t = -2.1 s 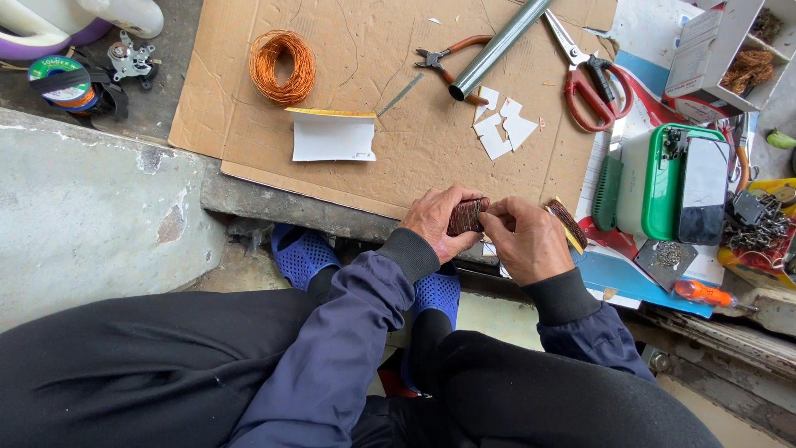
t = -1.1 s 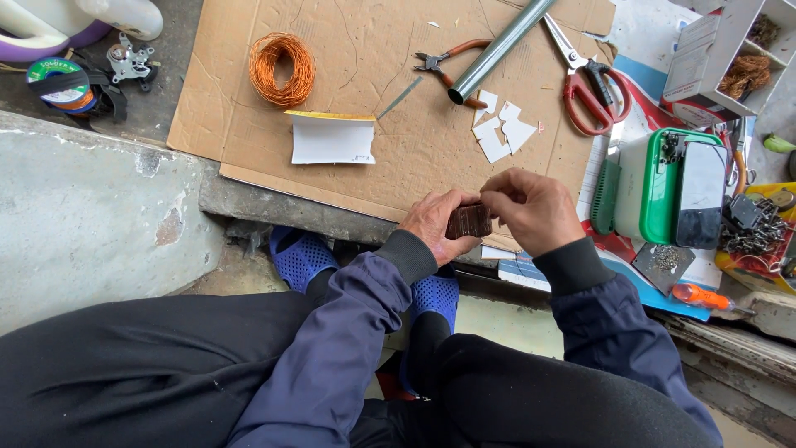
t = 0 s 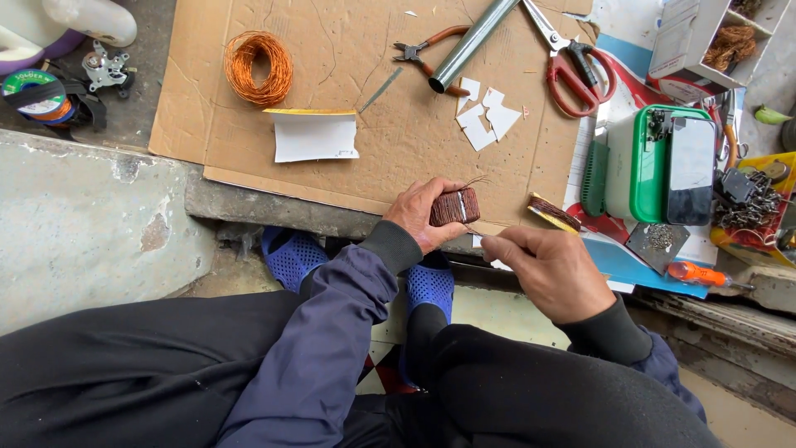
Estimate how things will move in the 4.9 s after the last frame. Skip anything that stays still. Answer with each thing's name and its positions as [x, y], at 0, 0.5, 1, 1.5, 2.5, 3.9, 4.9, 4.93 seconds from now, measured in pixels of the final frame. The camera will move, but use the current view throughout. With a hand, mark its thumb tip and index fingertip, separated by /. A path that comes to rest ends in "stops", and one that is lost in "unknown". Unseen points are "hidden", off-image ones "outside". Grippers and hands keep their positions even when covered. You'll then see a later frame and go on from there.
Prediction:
left hand: [460, 233]/[458, 189] [464, 235]/[458, 188] [468, 235]/[459, 186] [468, 236]/[460, 187] [463, 215]/[460, 186] [465, 214]/[462, 188] [468, 228]/[463, 184] [468, 228]/[463, 185]
right hand: [493, 243]/[485, 258] [508, 237]/[501, 259] [512, 239]/[503, 259] [509, 223]/[503, 242] [504, 228]/[500, 238] [484, 176]/[481, 190] [516, 226]/[511, 242] [512, 223]/[509, 231]

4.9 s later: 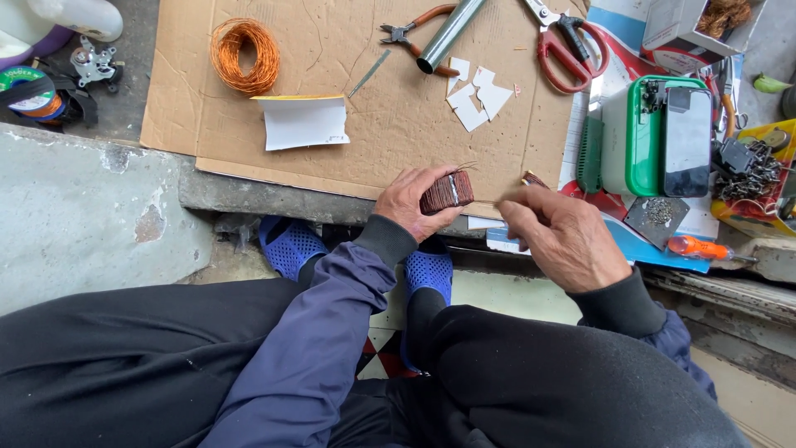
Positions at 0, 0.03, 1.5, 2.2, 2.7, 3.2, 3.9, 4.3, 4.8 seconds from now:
left hand: [461, 212]/[454, 168] [461, 212]/[454, 168] [462, 215]/[452, 172] [445, 181]/[450, 178] [450, 175]/[450, 183] [447, 175]/[446, 182] [444, 178]/[443, 185] [443, 175]/[444, 183] [441, 172]/[444, 182]
right hand: [506, 204]/[503, 221] [502, 201]/[500, 210] [460, 144]/[465, 150] [450, 137]/[452, 145] [449, 142]/[449, 151] [502, 111]/[511, 82] [477, 214]/[486, 205] [451, 180]/[458, 171] [448, 173]/[449, 174]

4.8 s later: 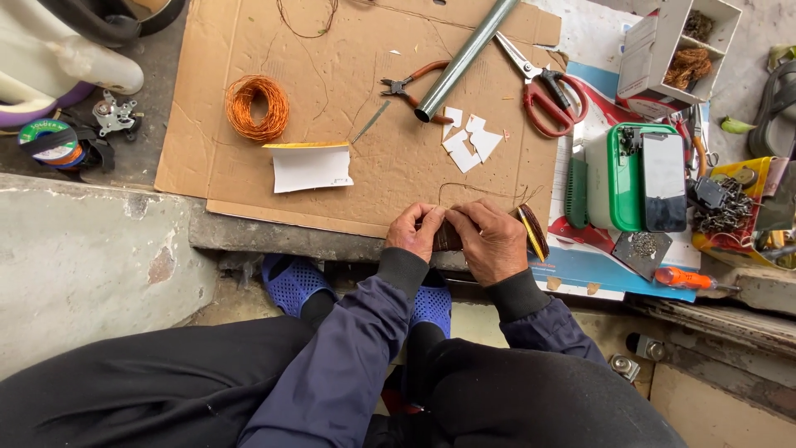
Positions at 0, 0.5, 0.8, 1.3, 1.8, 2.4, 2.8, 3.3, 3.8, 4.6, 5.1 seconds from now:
copper-wound toroidal coil: [446, 233] [446, 231] [453, 233] [530, 218] [528, 251] [465, 287] [488, 314] [480, 313] [473, 308] [465, 307] [473, 307]
left hand: [443, 210]/[445, 219] [432, 207]/[436, 213] [435, 214]/[439, 219] [505, 169]/[504, 170] [518, 207]/[508, 205] [395, 305]/[384, 251] [510, 396]/[466, 291] [501, 383]/[465, 296] [492, 377]/[454, 289] [485, 370]/[443, 281] [493, 374]/[453, 285]
right hand: [450, 212]/[451, 214] [457, 250]/[451, 251] [459, 236]/[453, 236] [553, 208]/[563, 221] [550, 248]/[565, 276] [512, 300]/[490, 282] [525, 302]/[492, 290] [522, 297]/[490, 285] [517, 291]/[487, 279] [512, 292]/[479, 280] [504, 291]/[471, 281]

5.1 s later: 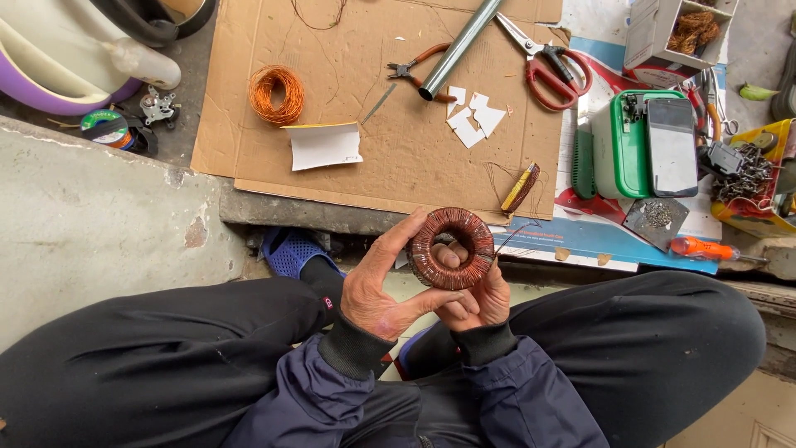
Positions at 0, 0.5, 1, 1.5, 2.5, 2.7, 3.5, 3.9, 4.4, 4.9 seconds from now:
copper-wound toroidal coil: [451, 249] [438, 233] [459, 262] [474, 267] [421, 201] [417, 199] [418, 197] [413, 202] [410, 197] [409, 195]
left hand: [464, 298]/[421, 214] [446, 268]/[409, 206] [467, 304]/[428, 251] [463, 310]/[442, 263] [431, 211]/[418, 197] [430, 208]/[413, 198] [408, 190]/[404, 197] [384, 187]/[395, 191] [376, 198]/[398, 198] [379, 200]/[399, 198]
right hand: [488, 242]/[456, 234] [481, 238]/[453, 234] [490, 256]/[462, 253] [483, 256]/[451, 246] [437, 203]/[434, 204] [431, 203]/[427, 202] [422, 197]/[416, 202] [432, 203]/[420, 197] [420, 203]/[438, 177] [425, 198]/[441, 176]

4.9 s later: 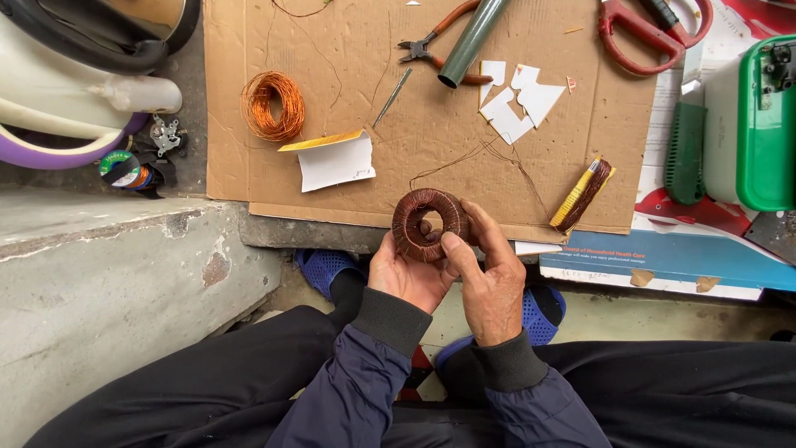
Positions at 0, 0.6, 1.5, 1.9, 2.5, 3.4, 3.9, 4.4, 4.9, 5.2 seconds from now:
yellow winding shuttle with copper wire: [582, 195] [582, 195] [582, 195] [582, 195] [562, 199] [503, 218] [473, 229] [459, 232] [451, 225] [454, 219]
left hand: [399, 223]/[421, 222] [404, 208]/[418, 206] [456, 247]/[439, 238] [458, 246]/[440, 238] [451, 246]/[434, 239] [428, 203]/[427, 209] stops
right hand: [443, 240]/[466, 203] [454, 244]/[458, 205] [595, 234]/[602, 216] [576, 222]/[612, 202] [551, 220]/[571, 218] [498, 225]/[514, 204] [461, 226]/[480, 210] [461, 224]/[467, 210] [462, 224]/[464, 211] [474, 231]/[476, 220]

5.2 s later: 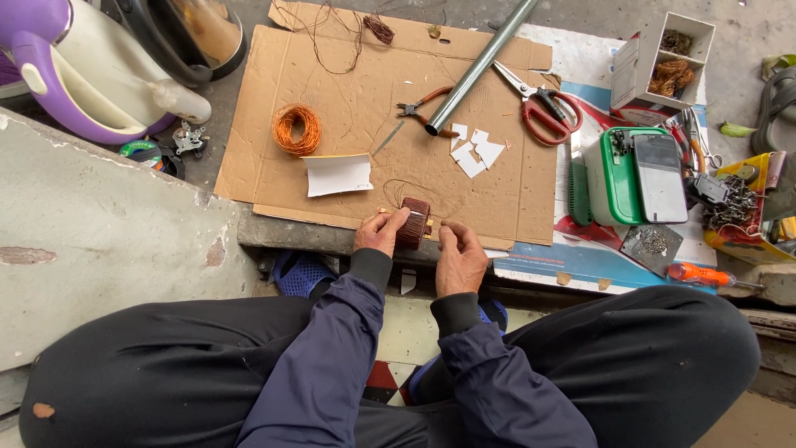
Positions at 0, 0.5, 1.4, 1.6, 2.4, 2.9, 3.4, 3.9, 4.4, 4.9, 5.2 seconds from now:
copper-wound toroidal coil: [413, 223] [410, 215] [409, 221] [410, 220] [410, 222] [413, 213] [443, 215] stops
yellow winding shuttle with copper wire: [424, 228] [382, 212] [338, 220] [307, 195] [262, 142] [283, 192] [309, 190] stops
left hand: [407, 213]/[402, 224] [404, 209]/[401, 221] [339, 220]/[331, 216] [302, 194]/[288, 180] [254, 137]/[222, 126] [269, 198]/[260, 187] [279, 185]/[271, 161] [416, 229]/[418, 214] [398, 231]/[398, 233] [368, 242]/[367, 244] [356, 236]/[355, 238]
right hand: [443, 227]/[444, 221] [411, 217]/[424, 208] [411, 214]/[427, 205] [412, 216]/[426, 206] [417, 219]/[431, 210] [428, 211]/[436, 205] [456, 215]/[465, 209] stops

